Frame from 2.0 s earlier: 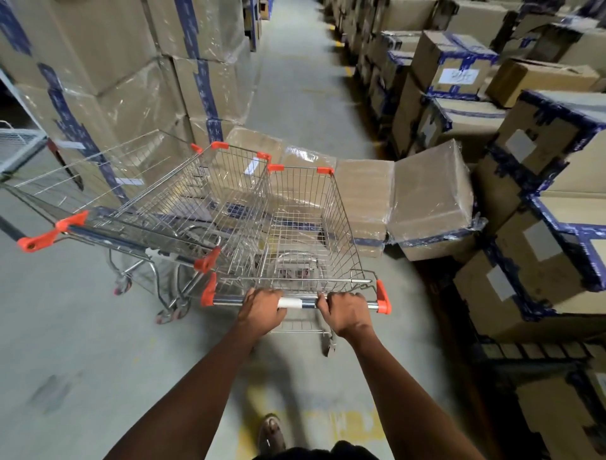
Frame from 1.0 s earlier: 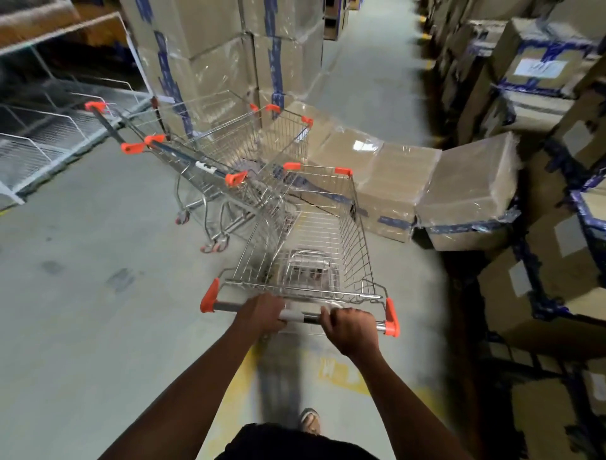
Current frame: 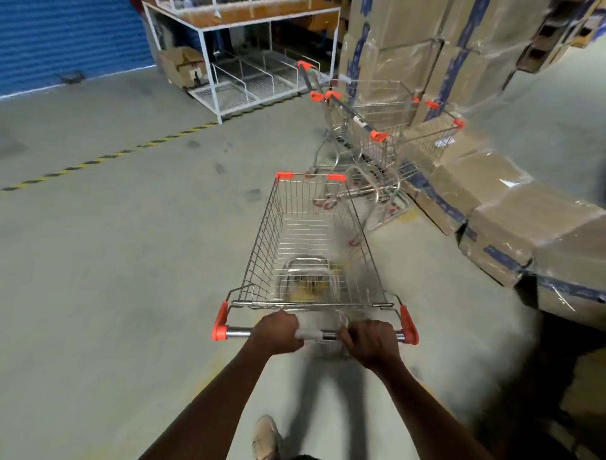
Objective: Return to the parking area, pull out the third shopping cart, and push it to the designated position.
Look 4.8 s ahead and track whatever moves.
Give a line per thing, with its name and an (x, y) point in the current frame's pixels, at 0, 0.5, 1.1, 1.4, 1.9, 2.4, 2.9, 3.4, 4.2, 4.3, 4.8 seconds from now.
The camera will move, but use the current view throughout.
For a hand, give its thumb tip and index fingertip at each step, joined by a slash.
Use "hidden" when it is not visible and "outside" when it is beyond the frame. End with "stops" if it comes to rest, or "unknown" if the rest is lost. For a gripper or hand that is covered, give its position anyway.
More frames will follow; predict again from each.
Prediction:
wire shopping cart with white handle label: (311, 251) (264, 307) (161, 339) (84, 328) outside outside outside outside outside outside outside
left hand: (300, 340)/(291, 333) (281, 409)/(268, 404) (196, 447)/(181, 448) (127, 425)/(114, 431) outside outside outside outside outside outside outside
right hand: (345, 325)/(361, 345) (320, 370)/(342, 376) (237, 390)/(264, 396) (166, 370)/(196, 373) (27, 327)/(63, 330) outside outside outside outside outside outside

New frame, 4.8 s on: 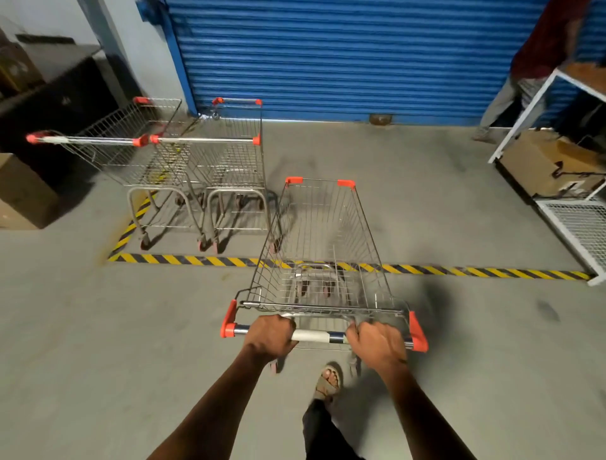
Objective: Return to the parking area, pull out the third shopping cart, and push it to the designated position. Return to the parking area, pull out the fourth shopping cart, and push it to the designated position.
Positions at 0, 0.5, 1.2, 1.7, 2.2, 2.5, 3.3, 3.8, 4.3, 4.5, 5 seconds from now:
wire shopping cart with white handle label: (322, 254) (324, 167) (320, 114) (322, 102) (326, 99) (324, 98) (321, 97) (319, 89) (353, 111) hidden hidden
left hand: (298, 338)/(286, 331) (308, 235)/(300, 234) (310, 169)/(303, 169) (302, 152)/(295, 151) (305, 152)/(297, 151) (304, 152)/(297, 152) (312, 147)/(301, 149) (337, 126)/(331, 131) (441, 175)/(437, 173) (506, 228)/(506, 225) outside
right hand: (351, 322)/(365, 340) (347, 220)/(358, 235) (344, 163)/(351, 174) (334, 148)/(336, 157) (338, 145)/(340, 149) (338, 144)/(339, 148) (339, 148)/(342, 155) (359, 140)/(359, 138) (465, 197)/(466, 203) (536, 268)/(539, 274) outside

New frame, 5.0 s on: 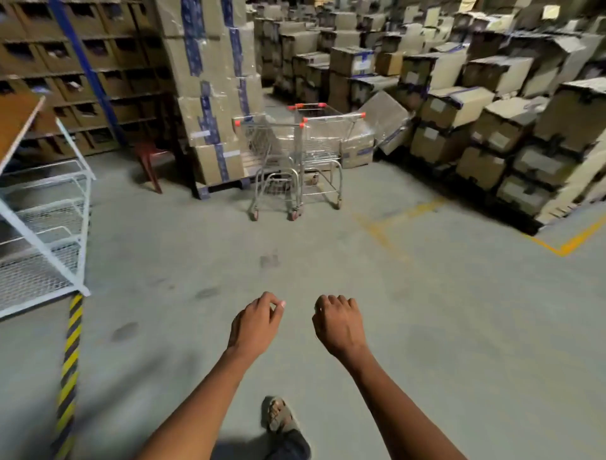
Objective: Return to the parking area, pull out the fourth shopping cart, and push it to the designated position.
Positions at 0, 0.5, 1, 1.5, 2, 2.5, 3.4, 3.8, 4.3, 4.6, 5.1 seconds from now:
wire shopping cart with orange corners: (322, 136) (322, 136) (322, 136) (322, 136) (322, 136) (315, 136) (333, 143) (343, 149) (354, 163) (361, 178) (370, 208)
left hand: (282, 302)/(276, 305) (336, 202)/(331, 206) (340, 156)/(336, 159) (346, 119)/(343, 122) (337, 103)/(335, 103) (337, 122)/(332, 121) (359, 126)/(355, 128) (383, 133)/(377, 136) (419, 146)/(415, 149) (444, 157)/(436, 162) (459, 170)/(456, 178)
right hand: (323, 314)/(325, 316) (362, 217)/(366, 221) (359, 171)/(362, 172) (354, 128)/(357, 130) (348, 104)/(349, 105) (340, 114)/(343, 116) (366, 120)/(370, 124) (389, 128)/(395, 130) (426, 138)/(427, 139) (446, 151)/(443, 150) (458, 163)/(448, 161)

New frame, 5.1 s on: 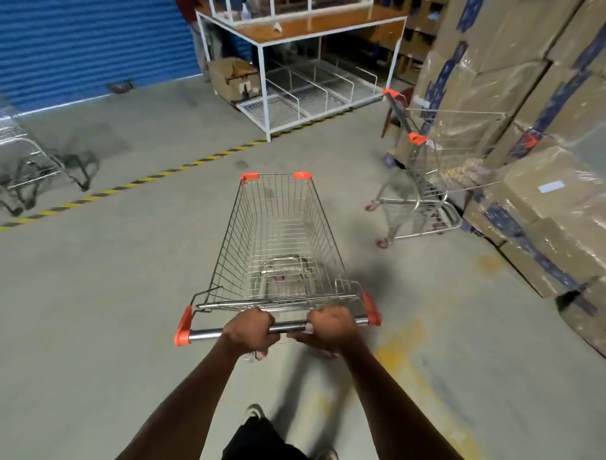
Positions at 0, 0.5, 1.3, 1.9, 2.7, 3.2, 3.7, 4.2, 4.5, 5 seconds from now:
wire shopping cart with orange corners: (279, 248) (208, 230) (130, 185) (86, 141) (57, 97) (46, 73) (32, 59) (22, 50) (21, 47) (18, 43)
left hand: (275, 335)/(265, 333) (216, 300)/(208, 304) (141, 229)/(133, 236) (100, 179)/(89, 186) (57, 130)/(55, 135) (49, 105)/(45, 109) (34, 90)/(31, 94) (25, 80)/(24, 83) (23, 76)/(21, 79) (21, 72)/(19, 76)
right hand: (290, 330)/(316, 325) (221, 299)/(246, 282) (141, 222)/(171, 217) (100, 172)/(124, 171) (69, 117)/(92, 120) (61, 94)/(80, 95) (43, 78)/(62, 81) (36, 70)/(53, 72) stops

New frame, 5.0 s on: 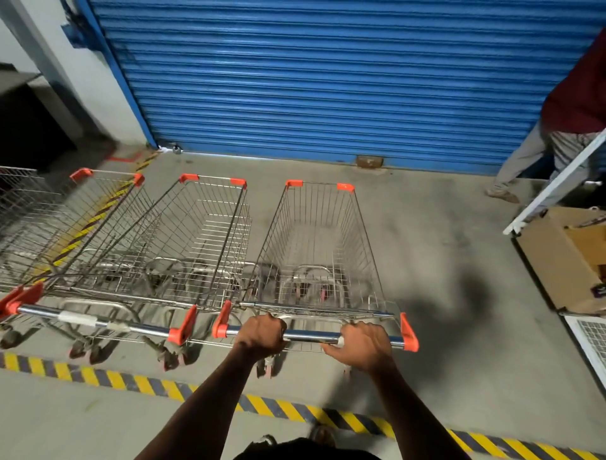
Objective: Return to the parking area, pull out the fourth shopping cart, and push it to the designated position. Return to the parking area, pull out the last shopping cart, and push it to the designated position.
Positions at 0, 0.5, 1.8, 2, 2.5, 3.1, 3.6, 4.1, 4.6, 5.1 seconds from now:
wire shopping cart with orange corners: (317, 258) (318, 258) (330, 312) stops
left hand: (285, 337)/(277, 332) (291, 340)/(281, 331) outside outside unknown
right hand: (323, 343)/(349, 337) (321, 343)/(347, 336) outside unknown

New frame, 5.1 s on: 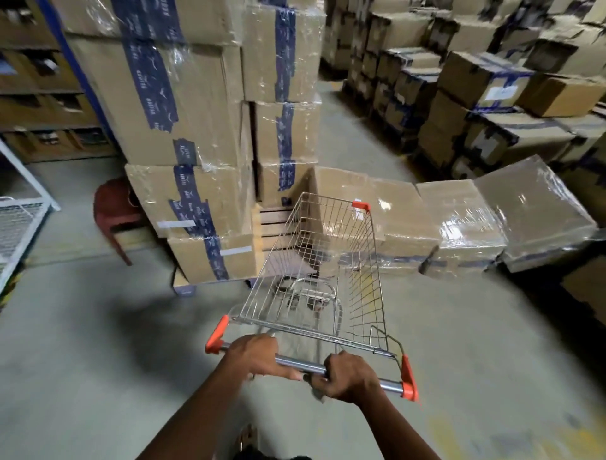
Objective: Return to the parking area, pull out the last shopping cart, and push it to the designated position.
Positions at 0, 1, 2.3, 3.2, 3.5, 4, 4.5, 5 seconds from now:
wire shopping cart missing one orange corner: (320, 280) (291, 428) outside hidden hidden hidden hidden hidden
left hand: (304, 379)/(267, 372) outside outside unknown
right hand: (309, 374)/(332, 371) outside outside unknown

